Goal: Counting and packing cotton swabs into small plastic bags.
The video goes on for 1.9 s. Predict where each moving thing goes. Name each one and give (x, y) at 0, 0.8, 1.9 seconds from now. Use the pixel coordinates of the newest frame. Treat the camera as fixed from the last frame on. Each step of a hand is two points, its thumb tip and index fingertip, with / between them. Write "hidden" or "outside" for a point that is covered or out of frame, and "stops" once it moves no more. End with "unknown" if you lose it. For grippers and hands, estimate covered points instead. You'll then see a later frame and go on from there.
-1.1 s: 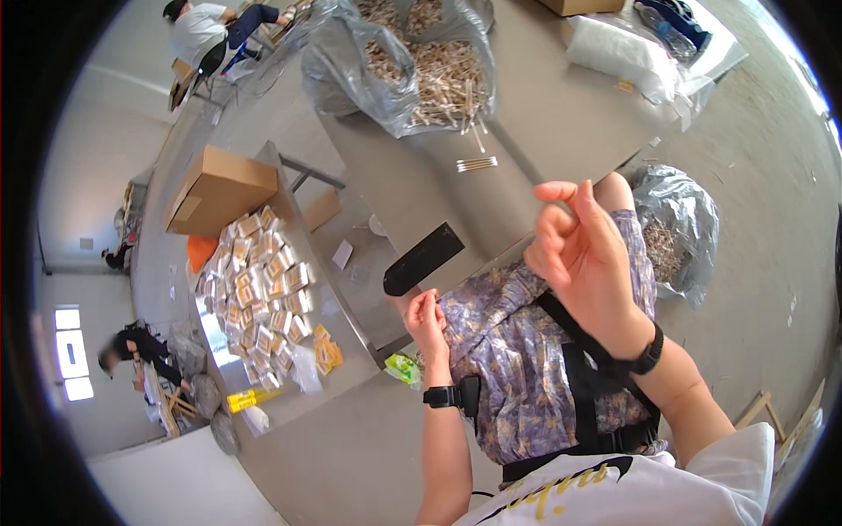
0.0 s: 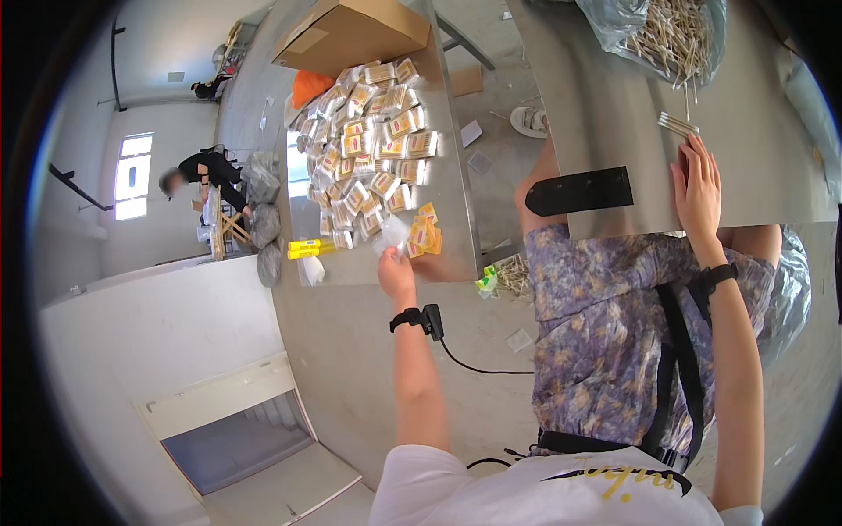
small clear plastic bag: (392, 235) (412, 251) hidden
left hand: (400, 255)/(391, 250) (421, 235)/(410, 227) (586, 306)/(591, 309)
right hand: (677, 163)/(685, 147) (678, 164)/(688, 140) (607, 346)/(607, 327)

